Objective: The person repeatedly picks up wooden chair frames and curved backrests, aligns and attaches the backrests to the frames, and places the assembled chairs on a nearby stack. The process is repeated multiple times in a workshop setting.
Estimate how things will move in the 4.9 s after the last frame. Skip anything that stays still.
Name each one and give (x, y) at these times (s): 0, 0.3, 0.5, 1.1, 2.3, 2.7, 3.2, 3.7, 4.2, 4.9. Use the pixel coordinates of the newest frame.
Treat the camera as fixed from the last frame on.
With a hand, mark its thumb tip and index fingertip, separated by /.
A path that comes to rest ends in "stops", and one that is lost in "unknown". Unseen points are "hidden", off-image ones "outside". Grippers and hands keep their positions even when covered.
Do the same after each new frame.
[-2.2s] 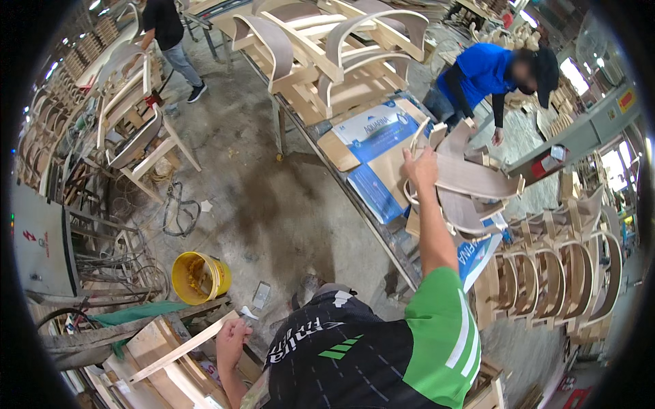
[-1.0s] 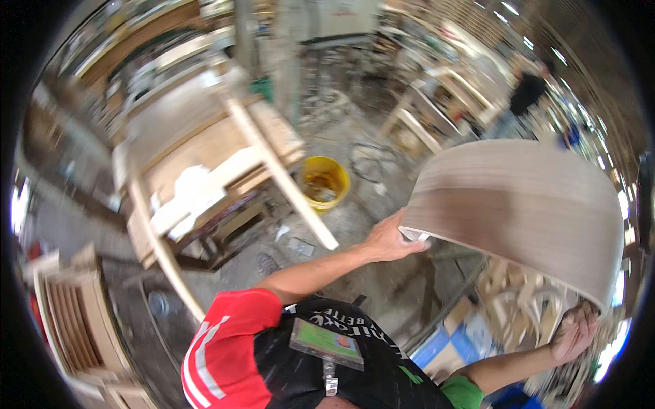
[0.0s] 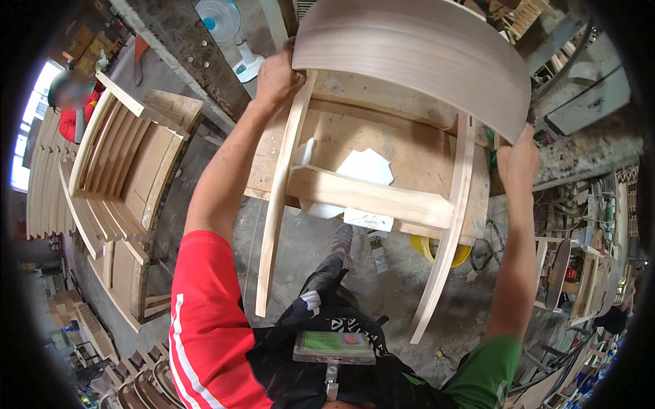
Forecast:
curved wooden backrest: (420, 51) (406, 53) (404, 58) (403, 72) (395, 65) (402, 53) (401, 51) (417, 4) outside outside
H-shaped wooden chair frame: (370, 197) (370, 197) (370, 197) (370, 197) (370, 197) (370, 197) (373, 191) (396, 122) (398, 84) (399, 84)
left hand: (298, 67)/(296, 34) (309, 59)/(305, 37) (308, 59)/(304, 41) (306, 66)/(300, 46) (298, 70)/(295, 51) (306, 67)/(301, 53) (271, 274)/(274, 281) (285, 205)/(289, 215) (293, 153)/(297, 170) (294, 154)/(298, 169)
right hand: (513, 140)/(523, 129) (491, 119)/(499, 108) (488, 121)/(496, 111) (485, 118)/(495, 105) (553, 83)/(559, 75) (488, 93)/(504, 93) (423, 306)/(420, 308) (460, 236)/(452, 246) (461, 198)/(457, 206) (460, 200)/(455, 209)

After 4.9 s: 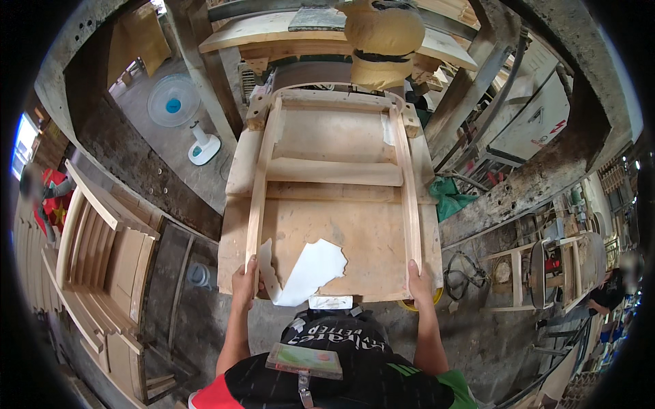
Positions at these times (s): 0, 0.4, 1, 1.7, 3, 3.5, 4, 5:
curved wooden backrest: (333, 76) (331, 77) (330, 84) (331, 89) (329, 91) (339, 96) (344, 99) (352, 92)
H-shaped wooden chair frame: (335, 172) (334, 172) (333, 172) (332, 170) (334, 172) (336, 171) (337, 172) (334, 189)
left hand: (253, 257)/(260, 268) (253, 257)/(260, 267) (253, 258)/(259, 267) (252, 259)/(258, 269) (252, 257)/(260, 269) (247, 250)/(261, 272) (249, 251)/(265, 271) (214, 262)/(226, 285)
right hand: (411, 261)/(409, 267) (411, 261)/(411, 266) (413, 260)/(413, 266) (414, 259)/(414, 263) (414, 260)/(405, 264) (415, 260)/(404, 263) (414, 261)/(405, 264) (411, 292)/(398, 296)

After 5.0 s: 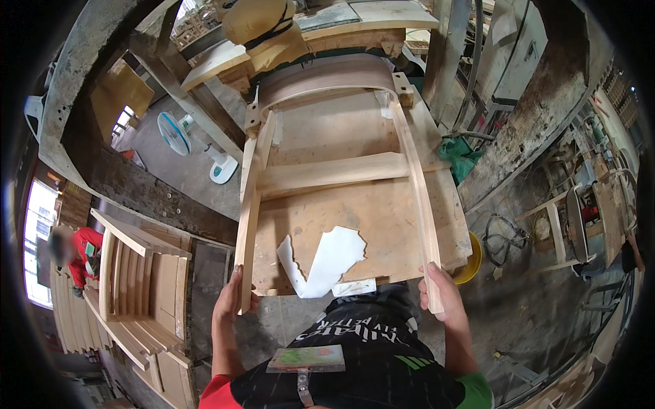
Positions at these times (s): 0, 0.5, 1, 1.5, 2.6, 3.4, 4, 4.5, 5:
curved wooden backrest: (325, 76) (335, 83) (371, 114) (404, 143) (618, 314) hidden hidden hidden hidden
H-shaped wooden chair frame: (333, 174) (343, 194) (368, 229) (383, 250) (530, 358) (623, 235) (631, 240) (636, 248) hidden
left hand: (236, 267)/(252, 286) (253, 306)/(265, 328) (269, 231)/(268, 239) (329, 215)/(325, 204) (524, 294)/(521, 275) (583, 222)/(581, 220) (612, 210)/(607, 208) (619, 219)/(615, 219) (449, 332)/(441, 335)
right hand: (433, 265)/(422, 271) (440, 298)/(434, 298) (421, 290)/(433, 286) (426, 288)/(433, 285) (487, 392)/(484, 392) (608, 298)/(601, 307) (608, 309)/(608, 311) (532, 354)/(527, 356) (478, 372)/(473, 374)

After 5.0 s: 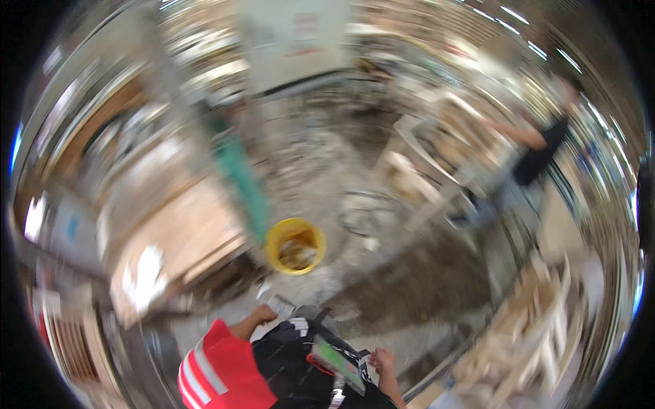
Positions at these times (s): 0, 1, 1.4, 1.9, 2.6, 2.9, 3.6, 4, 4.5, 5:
H-shaped wooden chair frame: hidden hidden hidden hidden (83, 365) (107, 368) (177, 344) (159, 278) (160, 271) (163, 272)
right hand: (376, 343)/(374, 347) (144, 351)/(144, 347) (110, 328)/(113, 326) (59, 297)/(65, 297) (91, 314)/(90, 310) (122, 328)/(115, 315) (245, 327)/(249, 318) (218, 268)/(226, 262) (227, 294)/(247, 279) outside

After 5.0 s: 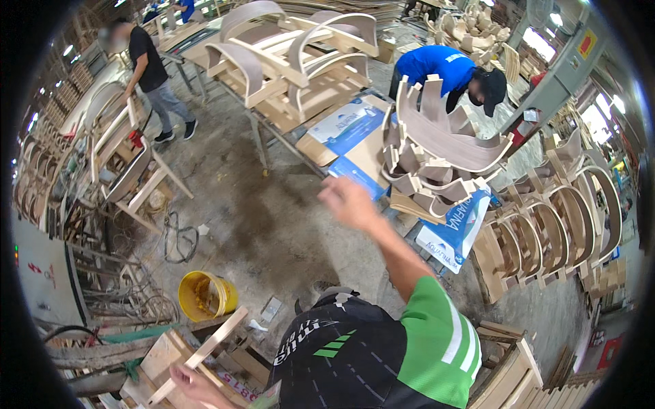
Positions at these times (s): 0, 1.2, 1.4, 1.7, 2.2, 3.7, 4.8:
curved wooden backrest: (448, 146) (425, 58) (347, 88) (259, 194) outside outside outside
left hand: (179, 365)/(172, 366) (271, 234)/(250, 219) (283, 209)/(279, 182) (235, 307)/(218, 311) outside outside outside
right hand: (324, 197)/(326, 185) (547, 53)/(551, 69) outside (227, 44)/(240, 44) (147, 277)/(133, 271) (141, 400)/(131, 397) (146, 395)/(146, 391)

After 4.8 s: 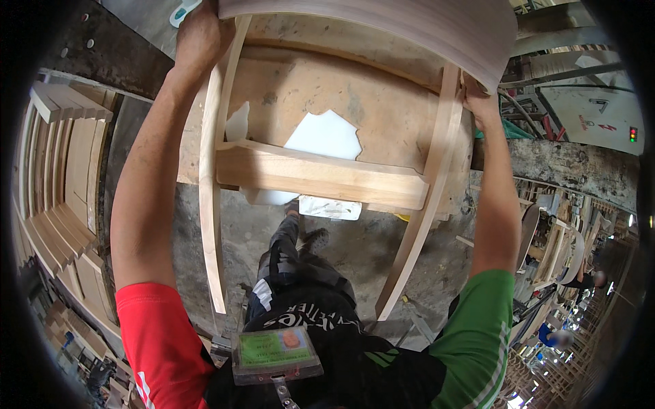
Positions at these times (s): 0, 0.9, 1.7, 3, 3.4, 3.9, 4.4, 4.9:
H-shaped wooden chair frame: (321, 175) (321, 175) (324, 166) (359, 41) (368, 25) stops
curved wooden backrest: (384, 18) (375, 7) outside outside outside outside outside outside
left hand: (222, 6)/outside (225, 8)/outside (213, 271)/(225, 269) (217, 157)/(227, 166) (223, 129)/(233, 142) stops
right hand: (464, 73)/(464, 76) (521, 39)/(523, 32) (389, 275)/(380, 275) (441, 178)/(429, 181) (434, 169)/(443, 166) (432, 169)/(442, 165) (435, 170)/(445, 167) (439, 169)/(449, 165)

